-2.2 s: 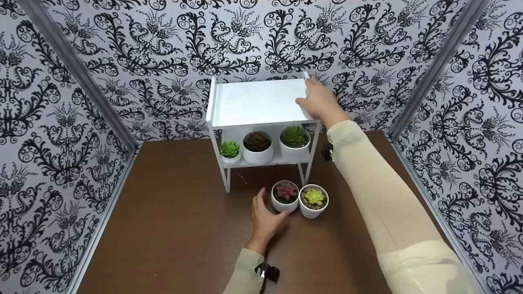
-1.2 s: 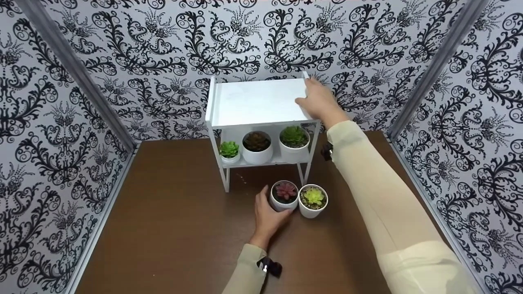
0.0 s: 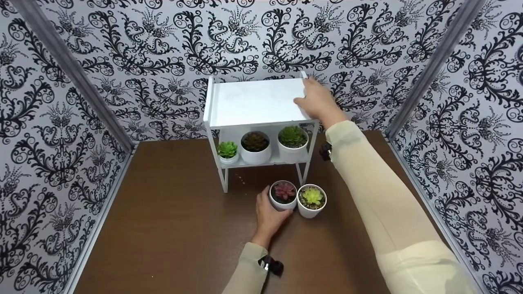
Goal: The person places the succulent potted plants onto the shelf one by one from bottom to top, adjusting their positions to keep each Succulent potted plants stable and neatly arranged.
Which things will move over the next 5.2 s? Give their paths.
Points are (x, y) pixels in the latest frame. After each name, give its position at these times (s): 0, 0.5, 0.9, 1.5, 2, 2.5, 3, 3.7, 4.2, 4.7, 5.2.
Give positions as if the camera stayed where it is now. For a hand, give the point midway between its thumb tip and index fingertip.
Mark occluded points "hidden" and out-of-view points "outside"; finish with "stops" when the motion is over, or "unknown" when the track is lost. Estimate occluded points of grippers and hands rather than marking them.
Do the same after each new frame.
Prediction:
red succulent in white pot: (284, 196) (284, 196) (283, 195) (282, 196) (277, 199) (272, 199) (267, 196) (264, 191) (260, 190) (259, 188) (261, 184)
left hand: (282, 200) (282, 200) (282, 199) (283, 200) (278, 203) (273, 203) (268, 200) (265, 196) (261, 194) (260, 192) (261, 188)

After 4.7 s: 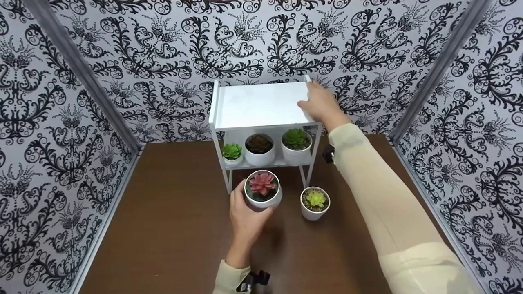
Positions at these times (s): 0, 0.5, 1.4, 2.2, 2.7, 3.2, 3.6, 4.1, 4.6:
red succulent in white pot: (263, 189) (265, 185) (261, 179) (252, 171) (250, 167) (245, 160) (242, 156) (239, 151) (236, 146)
left hand: (263, 193) (265, 189) (261, 183) (253, 176) (251, 170) (245, 163) (243, 159) (239, 155) (235, 150)

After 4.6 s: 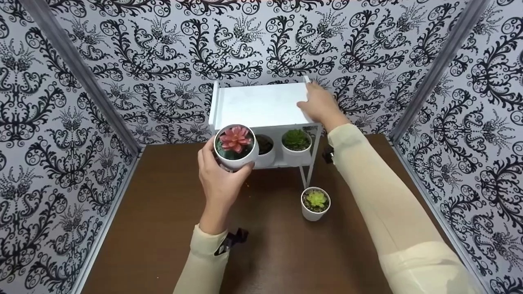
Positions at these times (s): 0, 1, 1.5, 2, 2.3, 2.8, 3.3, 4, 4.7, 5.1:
red succulent in white pot: (236, 147) (232, 136) (230, 131) (229, 128) (227, 126) (229, 122) (230, 120) stops
left hand: (236, 151) (231, 139) (229, 134) (229, 131) (227, 130) (229, 126) (229, 124) stops

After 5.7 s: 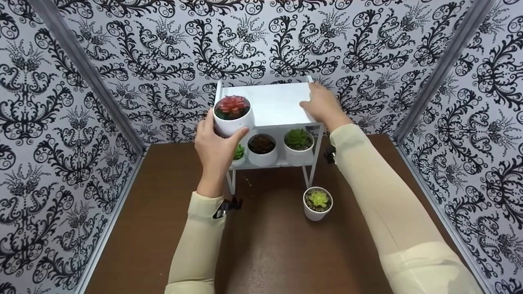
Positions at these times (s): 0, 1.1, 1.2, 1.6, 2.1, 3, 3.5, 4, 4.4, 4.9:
red succulent in white pot: (234, 116) (234, 115) (234, 116) (234, 115) (235, 113) (235, 112) (234, 111) (234, 110) (234, 110) (235, 104)

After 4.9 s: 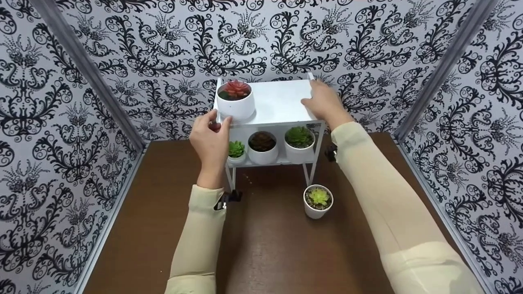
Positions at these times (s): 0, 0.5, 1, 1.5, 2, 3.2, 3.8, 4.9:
left hand: (224, 116) (236, 124) (250, 138) (255, 147) (262, 160) (287, 183) (296, 192) (306, 201)

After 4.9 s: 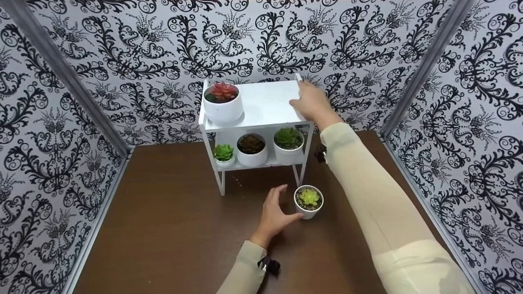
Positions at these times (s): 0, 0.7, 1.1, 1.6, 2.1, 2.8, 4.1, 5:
left hand: (297, 202) (301, 205) (303, 205) (306, 205) (309, 204) (311, 204) (310, 207) (306, 210)

